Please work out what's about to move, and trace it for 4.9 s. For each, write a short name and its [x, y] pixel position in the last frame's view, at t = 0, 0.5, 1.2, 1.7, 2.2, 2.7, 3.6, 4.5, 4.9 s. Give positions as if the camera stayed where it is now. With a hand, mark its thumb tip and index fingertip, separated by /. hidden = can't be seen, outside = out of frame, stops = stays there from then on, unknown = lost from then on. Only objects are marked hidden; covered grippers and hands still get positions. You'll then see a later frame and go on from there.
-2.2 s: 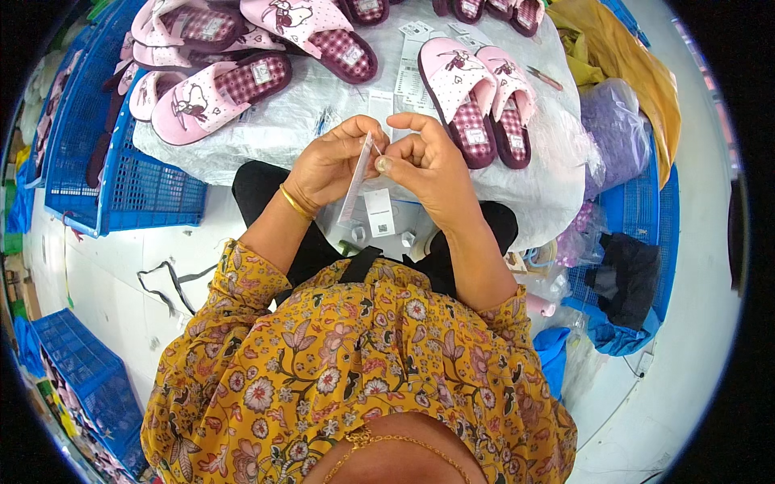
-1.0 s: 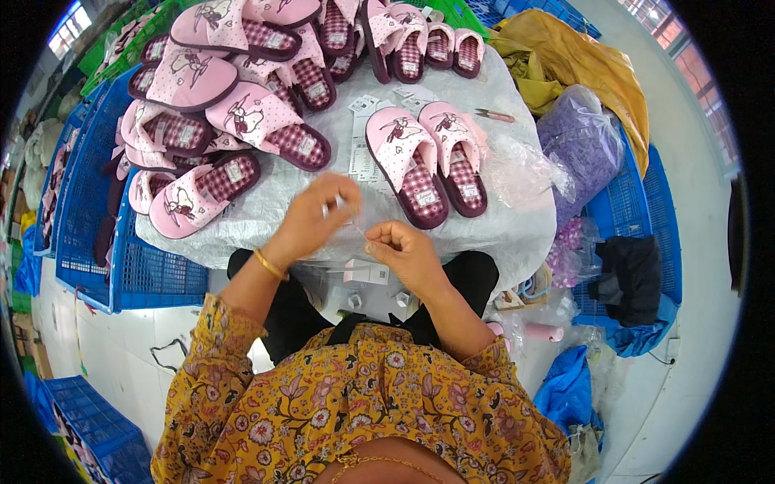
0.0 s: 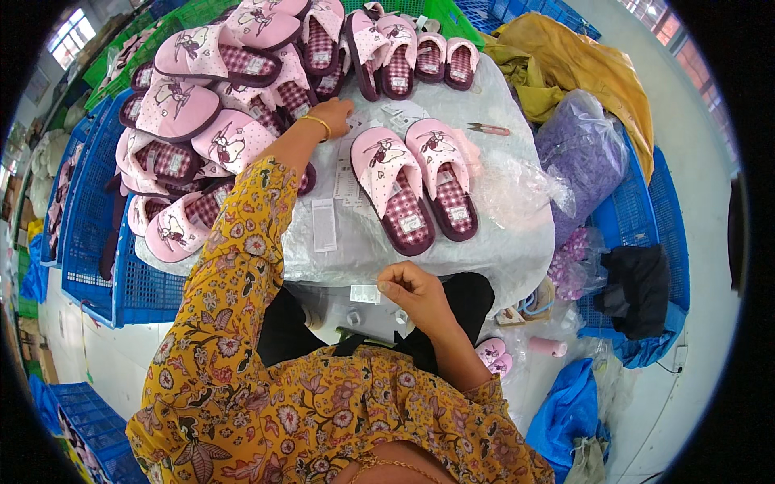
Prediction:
bunch of paper tags on a string: [364, 293] [367, 293] [365, 289] [358, 292] [368, 298] [381, 300] [424, 291] [425, 291] [433, 293]
left hand: [345, 131]/[345, 116] [340, 121]/[336, 112] [352, 216]/[351, 213] [349, 231]/[345, 234] [364, 252]/[362, 252] [380, 261]/[375, 254] [438, 173]/[440, 168] [323, 215]/[333, 207] [348, 188]/[353, 178]
right hand: [380, 285]/[382, 281] [384, 285]/[385, 280] [362, 232]/[378, 200] [365, 242]/[371, 224] [371, 270]/[376, 258] [389, 282]/[395, 261] [454, 181]/[453, 180] [488, 196]/[487, 193] [484, 198]/[485, 194]

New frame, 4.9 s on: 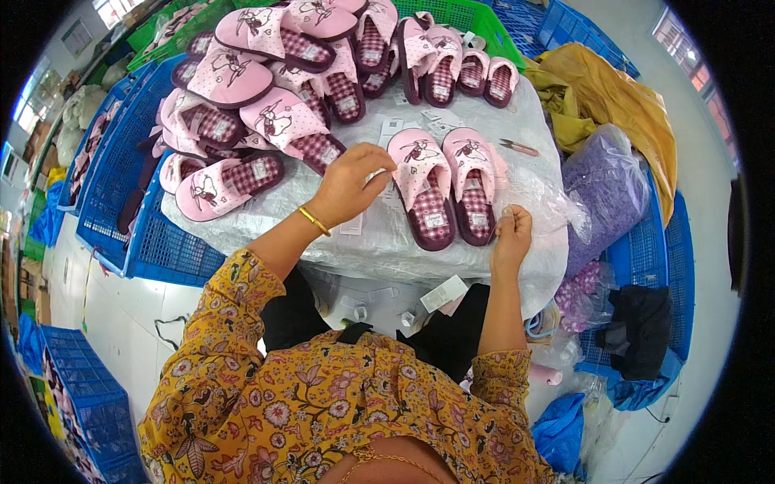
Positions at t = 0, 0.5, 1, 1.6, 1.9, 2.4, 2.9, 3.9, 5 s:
pink slipper with plaid insole: [421, 188] [421, 188] [421, 188] [421, 188] [423, 183] [342, 228] stops
pink slipper with plaid insole: [293, 131] [302, 131] [360, 136] [465, 148] [460, 144] [387, 189] [391, 184] [392, 179] [390, 177]
bunch of paper tags on a string: [444, 295] [444, 294] [443, 295] [445, 295] [443, 294] [444, 294] [384, 289] [396, 280] [398, 276]
left hand: [384, 177]/[390, 169] [289, 148]/[299, 141] [324, 142]/[337, 132] [437, 152]/[446, 138] [430, 145]/[442, 137] [359, 192]/[378, 186] [370, 198]/[373, 181] [368, 188]/[375, 184] [366, 188]/[373, 182]
right hand: [508, 212]/[509, 208] [505, 209]/[507, 207] [505, 210]/[506, 208] [504, 210]/[505, 208] [502, 209]/[503, 207] [511, 211]/[512, 209] [386, 204]/[393, 194] [385, 207]/[391, 193] [382, 200]/[390, 186]

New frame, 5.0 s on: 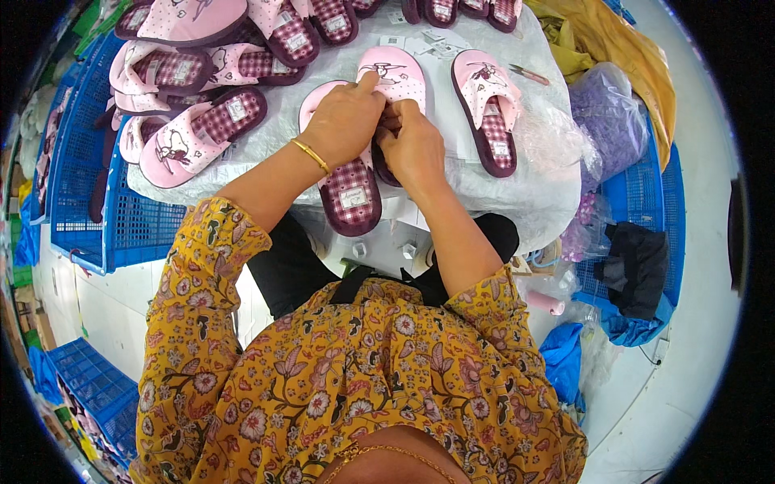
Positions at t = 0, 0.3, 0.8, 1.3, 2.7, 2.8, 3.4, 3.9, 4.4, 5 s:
pink slipper with plaid insole: [345, 167] [345, 167] [350, 162] [355, 146] [353, 146] [353, 146] [352, 153] [349, 152] [348, 148] [351, 140]
bunch of paper tags on a string: [412, 214] [415, 208] [422, 215] [430, 240] hidden hidden hidden [432, 188] [429, 176] [406, 153]
left hand: [365, 118]/[372, 110] [369, 107]/[379, 100] [350, 149]/[356, 140] [360, 149]/[364, 130] [364, 148]/[370, 132] [366, 145]/[372, 129] [361, 136]/[371, 130] [351, 135]/[358, 126] [359, 136]/[367, 123] [375, 105]/[375, 118]
right hand: [386, 129]/[394, 114] [381, 114]/[384, 107] [402, 103]/[399, 101] [382, 161]/[386, 141] [382, 141]/[385, 135] [384, 140]/[386, 134] [386, 151]/[388, 134] [418, 197]/[427, 160] [426, 165]/[430, 152] [402, 123]/[407, 118]

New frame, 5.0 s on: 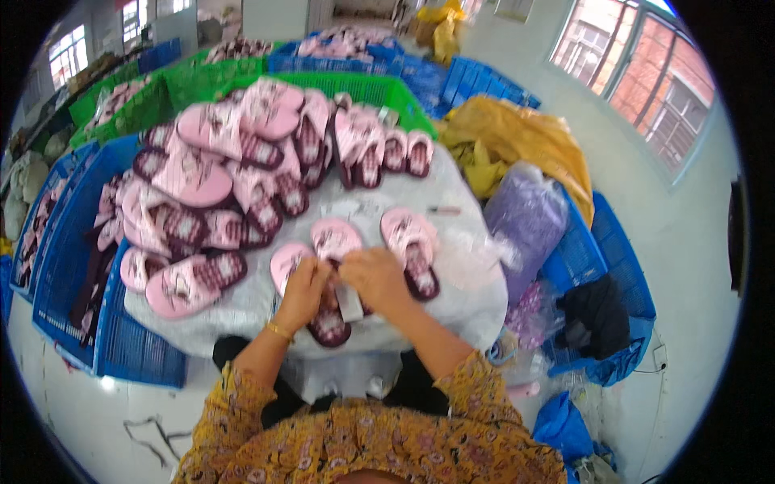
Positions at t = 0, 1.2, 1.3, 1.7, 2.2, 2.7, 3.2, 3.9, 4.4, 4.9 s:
pink slipper with plaid insole: [311, 294] [307, 294] [307, 294] [307, 294] [307, 294] [307, 294] [307, 295] [316, 289] [369, 86] hidden
pink slipper with plaid insole: [341, 252] [341, 252] [341, 252] [341, 252] [341, 252] [341, 252] [342, 253] [337, 245] [407, 89] hidden
bunch of paper tags on a string: [351, 299] [350, 306] [350, 305] [350, 306] [351, 306] [351, 293] [353, 306] [389, 280] hidden hidden
left hand: [325, 267]/[326, 276] [344, 289]/[344, 284] [345, 287]/[344, 281] [343, 289]/[346, 284] [341, 293]/[343, 289] [284, 280]/[279, 275] [282, 281]/[279, 279] [273, 282]/[267, 275] [271, 285]/[267, 279] [279, 284]/[275, 279]
right hand: [345, 277]/[348, 273] [354, 293]/[354, 286] [355, 292]/[354, 286] [354, 294]/[354, 288] [353, 296]/[357, 291] [349, 274]/[351, 254] [327, 290]/[327, 260] [333, 266]/[338, 256] [392, 74]/[413, 58] [386, 219]/[395, 199]

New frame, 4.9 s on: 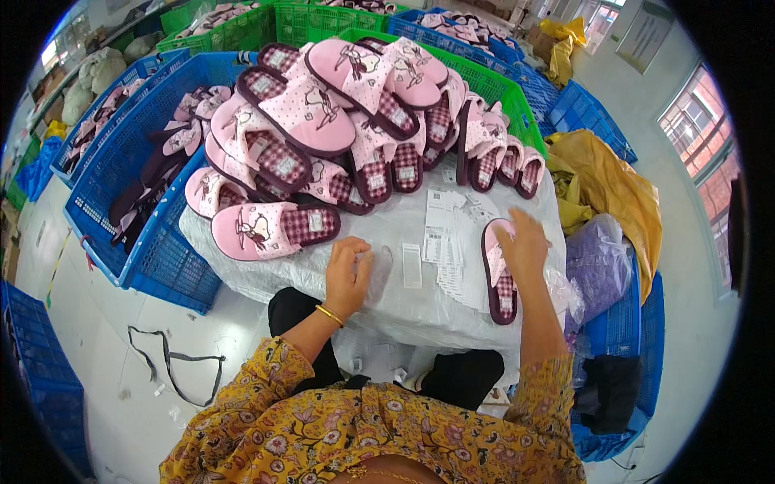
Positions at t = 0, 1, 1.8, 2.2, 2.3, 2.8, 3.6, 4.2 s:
pink slipper with plaid insole: [499, 271] [410, 196] [366, 153] [396, 258] [395, 260] [388, 258] stops
pink slipper with plaid insole: [361, 86] [361, 86] [390, 104] [442, 260] [442, 267] [436, 268] stops
left hand: [368, 256]/[366, 249] [368, 256]/[367, 251] [367, 258]/[363, 246] [369, 233]/[362, 210] [368, 229]/[362, 209] [353, 225]/[358, 220] [339, 228]/[342, 220] [343, 226]/[344, 218]
right hand: [495, 229]/[509, 213] [432, 181]/[439, 169] [395, 129]/[394, 120] [411, 243]/[427, 226] [414, 246]/[424, 231] [439, 304]/[439, 286] [529, 443]/[511, 421] [495, 246]/[498, 241]

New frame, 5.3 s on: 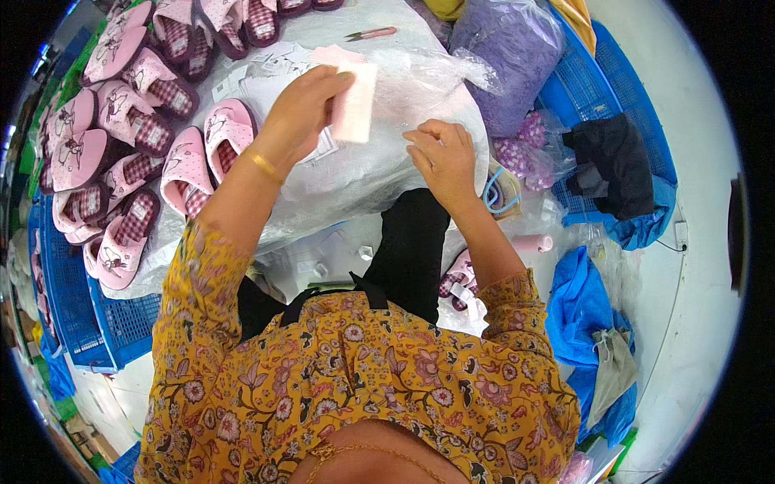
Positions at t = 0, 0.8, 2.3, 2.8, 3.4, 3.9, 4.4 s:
pale pink card tag: [354, 103] [415, 106] [361, 154] [339, 229] [330, 248] hidden hidden
thin clear tag string: hidden hidden [391, 245] [383, 258] [373, 271] [340, 226] [324, 204]
left hand: [348, 79]/[353, 82] [417, 88]/[415, 91] [335, 147]/[334, 149] [291, 171]/[331, 203] [342, 232]/[340, 230] [300, 206]/[296, 196] [204, 173]/[216, 160]
right hand: [418, 148]/[414, 138] [381, 220]/[382, 212] [387, 193]/[389, 183] [379, 217]/[383, 209] [359, 239]/[356, 229] [337, 218]/[337, 207] [320, 191]/[319, 184]

